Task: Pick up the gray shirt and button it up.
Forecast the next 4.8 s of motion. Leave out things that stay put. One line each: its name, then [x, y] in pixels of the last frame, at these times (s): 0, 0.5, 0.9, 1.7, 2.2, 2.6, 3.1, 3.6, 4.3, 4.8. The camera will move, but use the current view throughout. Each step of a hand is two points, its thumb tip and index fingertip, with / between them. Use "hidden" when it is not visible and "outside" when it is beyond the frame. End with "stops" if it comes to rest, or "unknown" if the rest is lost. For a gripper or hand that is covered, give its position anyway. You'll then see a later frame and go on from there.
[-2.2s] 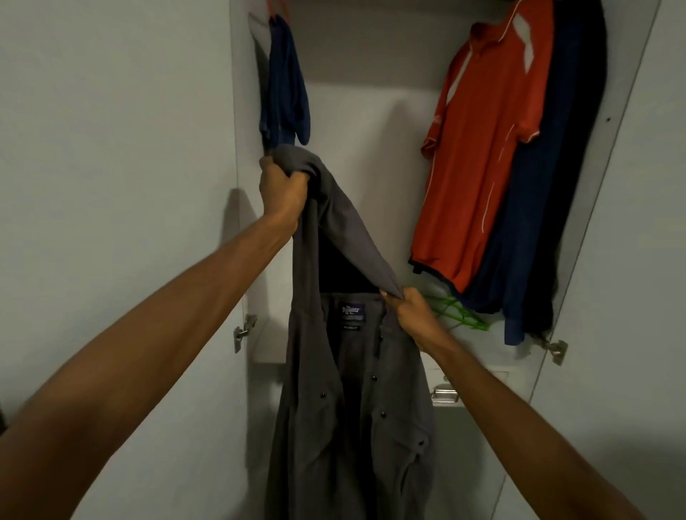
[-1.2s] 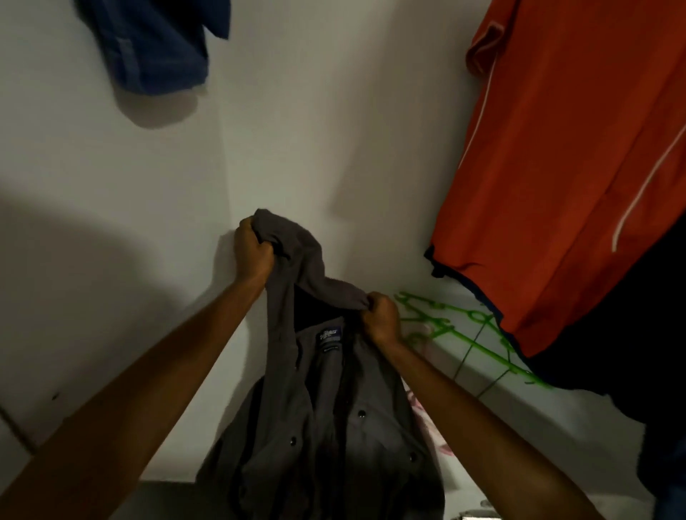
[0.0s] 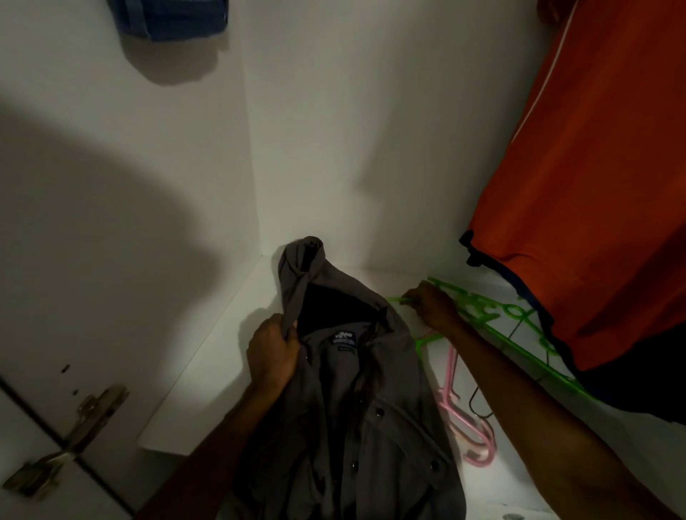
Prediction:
gray hooded button-up shirt: [345, 445] [345, 435] [345, 437] [325, 446] [338, 449] [341, 443] [341, 446] [345, 448] [352, 455] [349, 443]
green plastic hanger: [437, 327] [445, 251] [398, 240] [276, 325] [272, 326] [289, 335] [292, 353] [346, 339] [356, 320] [379, 313]
left hand: [288, 324]/[286, 331] [268, 316]/[268, 325] [259, 323]/[260, 316] [271, 344]/[270, 337] [225, 346]/[233, 336] [226, 346]/[235, 341] [222, 340]/[233, 336] [284, 318]/[288, 317] [286, 329]/[274, 340] [300, 311]/[278, 315]
right hand: [408, 303]/[406, 303] [465, 247]/[455, 239] [402, 260]/[399, 248] [323, 318]/[323, 326] [385, 309]/[399, 312] [415, 311]/[407, 310] [415, 292]/[410, 291] [376, 311]/[379, 301] [380, 304]/[385, 317] [402, 305]/[403, 314]

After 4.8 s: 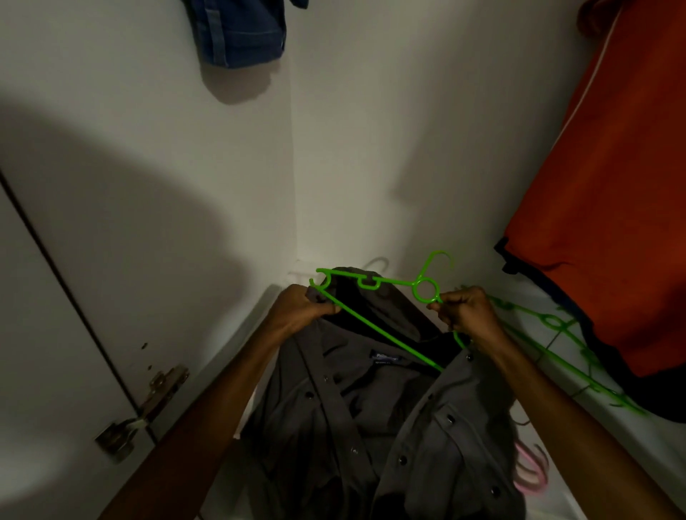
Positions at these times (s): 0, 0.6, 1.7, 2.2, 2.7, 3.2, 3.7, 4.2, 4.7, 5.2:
gray hooded button-up shirt: [384, 440] [385, 439] [369, 444] [359, 443] [357, 447] [357, 460] [357, 457] [352, 451] [354, 445] [357, 445]
green plastic hanger: [416, 313] [405, 336] [370, 341] [344, 364] stops
left hand: [338, 310]/[318, 313] [281, 316]/[282, 320] [344, 307]/[331, 306] [347, 355]/[341, 321] [347, 461]/[346, 449] [354, 449]/[350, 446] [352, 450]/[344, 448] [345, 440]/[345, 445] [339, 442]/[343, 446] [345, 439]/[345, 446]
right hand: [437, 309]/[438, 318] [420, 316]/[424, 330] [369, 324]/[380, 338] [388, 391]/[407, 400] [367, 470]/[392, 480] [398, 470]/[394, 467] [368, 447]/[361, 448] [361, 455]/[357, 449] [354, 466]/[344, 463] [373, 452]/[365, 445]

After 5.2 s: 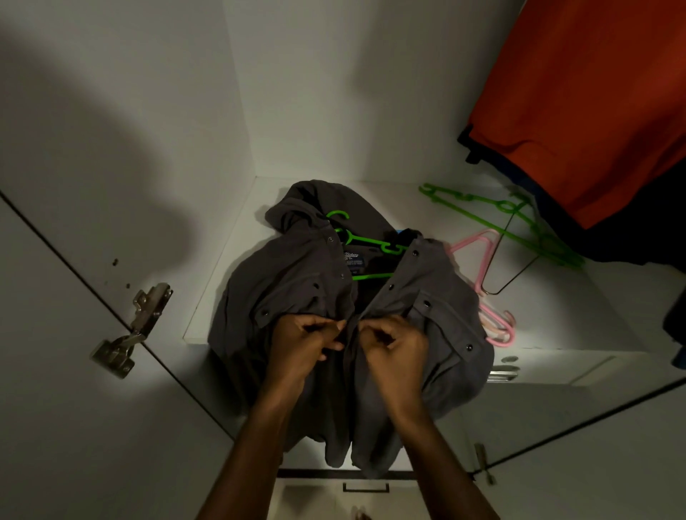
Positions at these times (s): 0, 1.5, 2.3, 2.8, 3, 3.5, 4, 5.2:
gray hooded button-up shirt: [352, 327] [343, 335] [336, 334] [334, 332] [330, 330] [326, 330] [332, 331] [339, 337]
left hand: [340, 325]/[340, 331] [327, 285]/[324, 276] [335, 291]/[335, 286] [328, 284]/[334, 281] [325, 294]/[336, 282] [322, 294]/[333, 283] [321, 288]/[330, 284] [301, 277]/[293, 274]
right hand: [366, 329]/[359, 324] [357, 286]/[356, 292] [347, 293]/[345, 281] [345, 294]/[339, 286] [340, 294]/[337, 296] [337, 293]/[338, 300] [340, 296]/[336, 287] [374, 261]/[373, 267]

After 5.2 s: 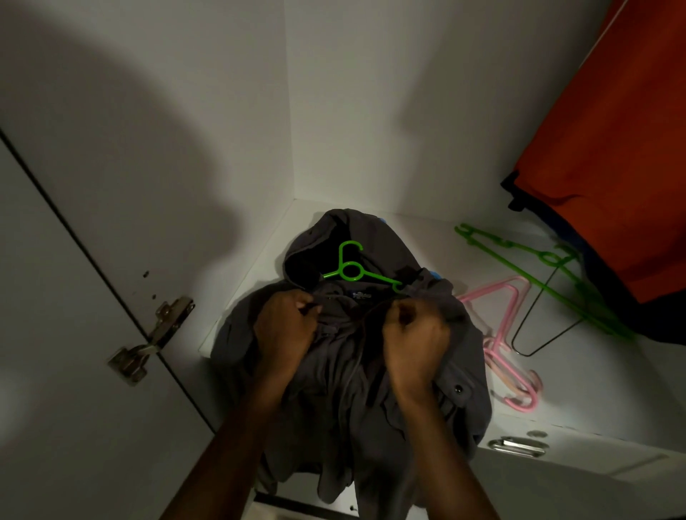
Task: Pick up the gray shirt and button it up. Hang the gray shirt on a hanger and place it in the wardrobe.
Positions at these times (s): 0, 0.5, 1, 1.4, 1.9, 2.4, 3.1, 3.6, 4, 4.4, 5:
gray hooded button-up shirt: [348, 375] [354, 371] [355, 371] [351, 370] [346, 372] [348, 370] [349, 371] [350, 368] [356, 363] [349, 360] [352, 340]
green plastic hanger: [352, 277] [352, 277] [352, 277] [352, 277] [352, 277] [352, 277] [352, 277] [356, 269] [363, 242] [356, 207] [352, 139]
left hand: [319, 306]/[313, 301] [358, 285]/[339, 275] [351, 288]/[344, 291] [360, 292]/[357, 287] [357, 296]/[356, 291] [355, 296]/[358, 293] [343, 267]/[348, 272] [352, 263]/[336, 252] [357, 222]/[351, 226] [351, 170]/[348, 171] [296, 189]/[268, 213]
right hand: [395, 302]/[394, 308] [409, 296]/[411, 295] [393, 292]/[392, 293] [373, 300]/[366, 308] [368, 301]/[364, 292] [366, 305]/[360, 298] [384, 294]/[383, 286] [412, 309]/[427, 288] [404, 288]/[430, 279] [423, 259]/[431, 255] [447, 202]/[443, 168]

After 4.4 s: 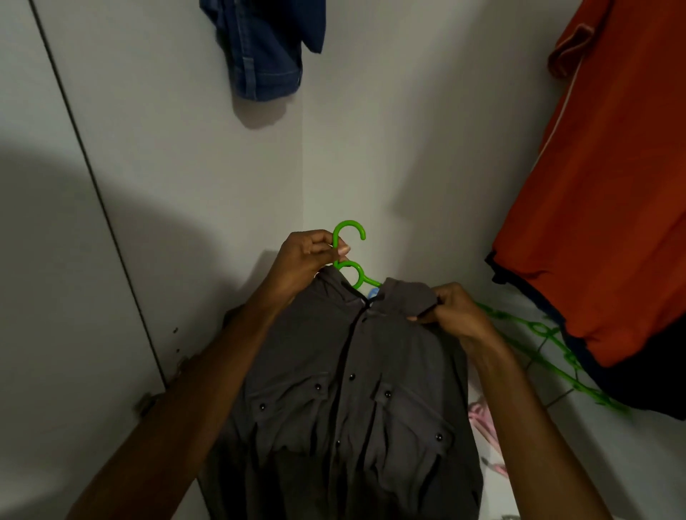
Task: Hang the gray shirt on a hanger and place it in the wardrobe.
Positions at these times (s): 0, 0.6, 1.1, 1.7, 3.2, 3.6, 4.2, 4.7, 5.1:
gray hooded button-up shirt: [343, 418] [282, 434] [332, 360] [367, 239] [507, 85] [475, 72] [504, 70] [529, 50] outside
green plastic hanger: [350, 279] [337, 228] [376, 135] outside outside outside outside outside outside
left hand: [347, 250]/[346, 250] [302, 264]/[280, 282] [319, 189]/[311, 196] [359, 38]/[355, 39] outside/[357, 28] outside outside/[375, 24] outside outside
right hand: [412, 325]/[419, 321] [426, 276]/[420, 249] [457, 211]/[464, 135] [529, 82]/[551, 115] outside outside outside outside outside

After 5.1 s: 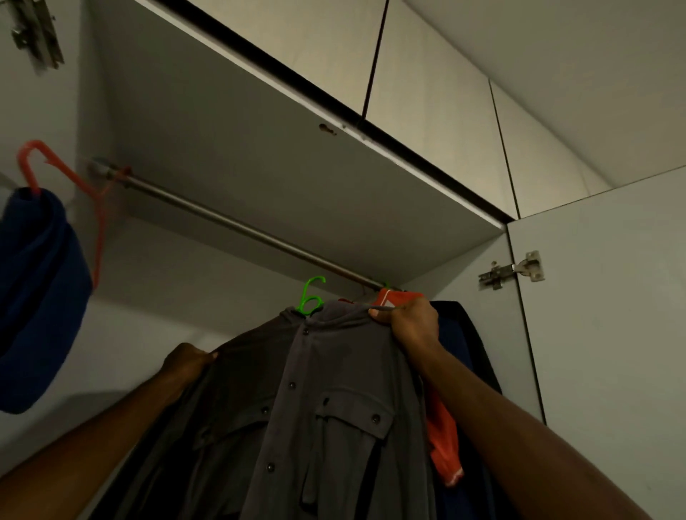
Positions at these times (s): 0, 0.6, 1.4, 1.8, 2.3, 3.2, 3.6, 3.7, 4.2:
gray hooded button-up shirt: [295, 445] [314, 413] [332, 455] outside outside hidden hidden hidden hidden
green plastic hanger: [310, 307] [333, 293] [343, 299] [343, 300] [343, 300] hidden hidden hidden hidden
left hand: [220, 357]/[206, 372] [265, 334]/[258, 339] [307, 346]/[294, 346] [313, 406]/[289, 382] outside/[246, 510] unknown
right hand: [369, 310]/[387, 325] [382, 300]/[394, 310] [385, 317]/[403, 325] [378, 421]/[395, 396] outside/[405, 492] unknown

